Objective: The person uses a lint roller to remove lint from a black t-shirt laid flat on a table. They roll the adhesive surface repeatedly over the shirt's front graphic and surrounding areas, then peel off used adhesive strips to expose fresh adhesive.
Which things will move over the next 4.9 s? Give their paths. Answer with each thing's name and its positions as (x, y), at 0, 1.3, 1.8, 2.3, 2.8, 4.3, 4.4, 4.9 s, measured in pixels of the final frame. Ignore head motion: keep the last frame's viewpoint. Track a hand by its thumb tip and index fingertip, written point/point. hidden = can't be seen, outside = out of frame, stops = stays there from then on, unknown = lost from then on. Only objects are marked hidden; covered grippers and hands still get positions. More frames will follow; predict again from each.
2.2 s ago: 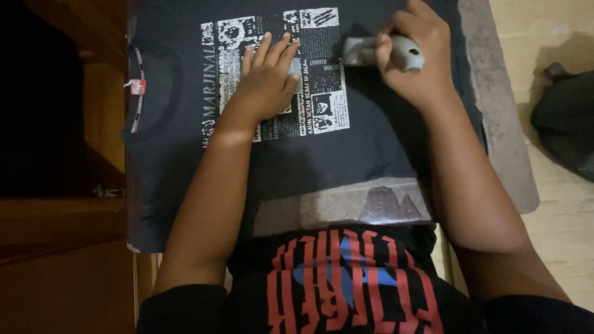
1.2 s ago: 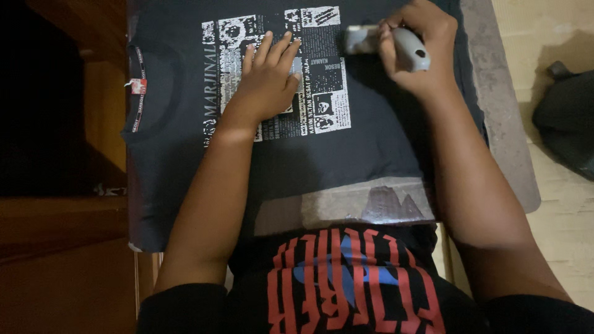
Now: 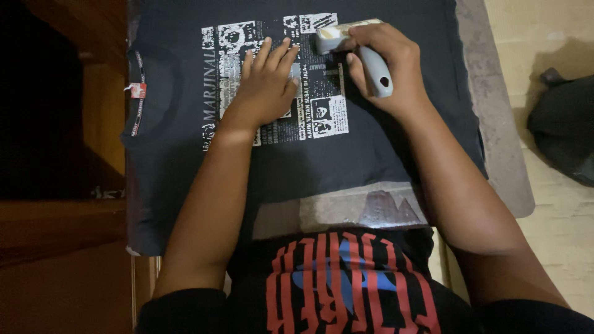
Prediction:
gray lint roller: (362, 50) (370, 69) (360, 52) (361, 55) (362, 53) (359, 49) (360, 48) (364, 53)
right hand: (353, 54)/(353, 39) (362, 58)/(368, 63) (352, 62)/(355, 43) (349, 63)/(352, 49) (345, 62)/(351, 51) (351, 53)/(352, 40) (357, 53)/(357, 41) (362, 49)/(362, 50)

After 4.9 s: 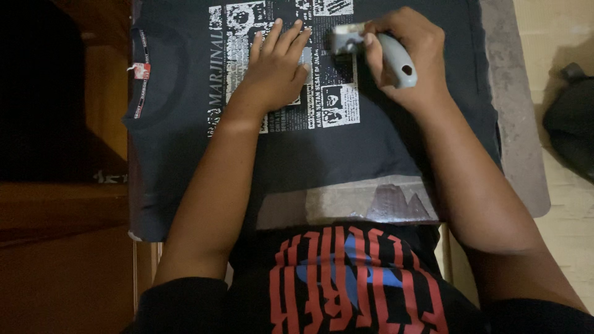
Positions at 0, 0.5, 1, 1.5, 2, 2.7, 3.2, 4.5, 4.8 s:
gray lint roller: (379, 42) (371, 62) (365, 53) (374, 31) (367, 57) (369, 61) (380, 34) (393, 52) (356, 59)
right hand: (376, 37)/(376, 39) (381, 39)/(386, 52) (368, 36)/(379, 42) (373, 39)/(367, 24) (382, 34)/(385, 45) (374, 26)/(382, 45) (367, 31)/(377, 29) (435, 59)/(445, 35) (373, 77)/(370, 55)

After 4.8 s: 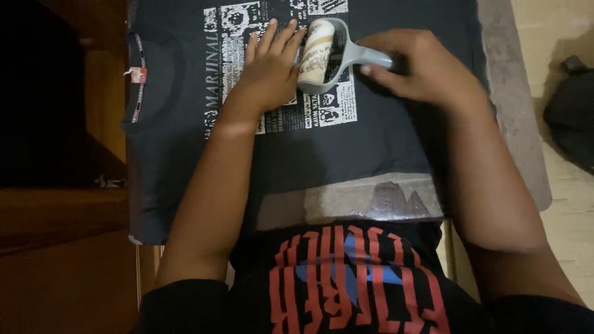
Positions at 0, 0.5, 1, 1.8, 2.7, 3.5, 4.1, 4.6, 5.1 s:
gray lint roller: (349, 55) (386, 56) (385, 67) (352, 71) (336, 74) (311, 75) (295, 78) (337, 77) (346, 87)
left hand: (297, 67)/(301, 29) (301, 65)/(300, 30) (299, 65)/(298, 31) (300, 65)/(299, 30) (299, 74)/(300, 30) (303, 77)/(300, 30) (314, 84)/(303, 40) (305, 97)/(307, 32) (304, 72)/(304, 35)
right hand: (366, 73)/(363, 50) (405, 37)/(418, 46) (395, 52)/(409, 55) (362, 59)/(375, 69) (344, 58)/(358, 62) (321, 58)/(339, 79) (311, 64)/(321, 91) (343, 58)/(362, 83) (350, 75)/(361, 75)

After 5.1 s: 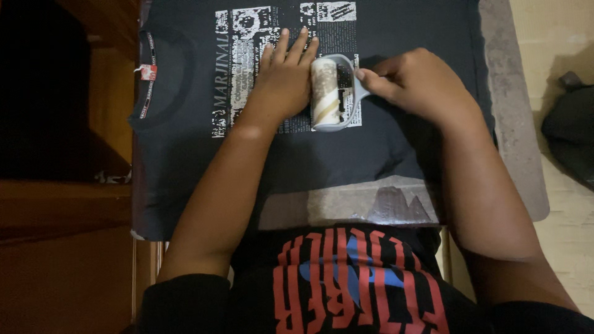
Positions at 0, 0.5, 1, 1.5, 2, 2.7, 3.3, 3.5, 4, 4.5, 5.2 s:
gray lint roller: (355, 90) (428, 89) (366, 92) (415, 86) (364, 92) (392, 64) (381, 16) (399, 9) (414, 45) (415, 35) (407, 21)
right hand: (360, 78)/(370, 79) (438, 77)/(456, 77) (375, 81)/(390, 82) (424, 78)/(439, 73) (365, 84)/(386, 83) (406, 49)/(424, 39) (410, 46)/(414, 21) (421, 37)/(431, 22) (447, 38)/(455, 39) (437, 24)/(450, 31) (423, 21)/(436, 19)

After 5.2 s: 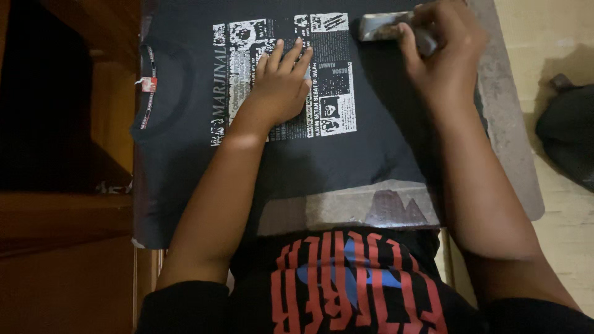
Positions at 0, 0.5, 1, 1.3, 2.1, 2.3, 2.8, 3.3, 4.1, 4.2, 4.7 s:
gray lint roller: (394, 27) (404, 15) (399, 46) (396, 20) (404, 65) (409, 61) (409, 75) (408, 86) (407, 74) (406, 83) (434, 68)
right hand: (410, 27)/(422, 25) (393, 17)/(403, 5) (416, 49)/(430, 44) (411, 44)/(418, 36) (427, 47)/(435, 51) (432, 33)/(432, 47) (428, 33)/(431, 49) (422, 40)/(431, 54) (424, 35)/(428, 52) (417, 35)/(428, 56) (460, 31)/(463, 38)

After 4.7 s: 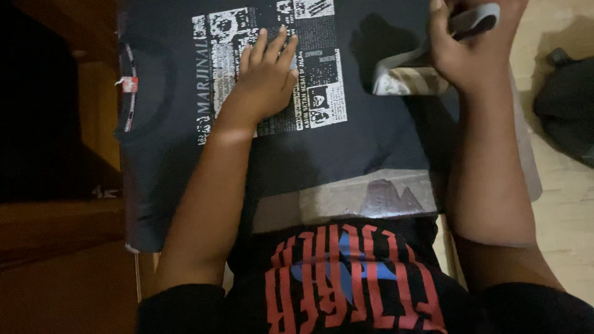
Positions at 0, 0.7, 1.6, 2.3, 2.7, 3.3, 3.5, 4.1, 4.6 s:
gray lint roller: (421, 54) (431, 51) (417, 19) (413, 1) outside outside outside (402, 1) (411, 46)
left hand: (294, 70)/(294, 37) (329, 103)/(337, 60) (333, 110)/(341, 67) (333, 111)/(342, 66) (333, 112)/(342, 69) stops
right hand: (446, 13)/(449, 21) outside/(448, 5) outside unknown

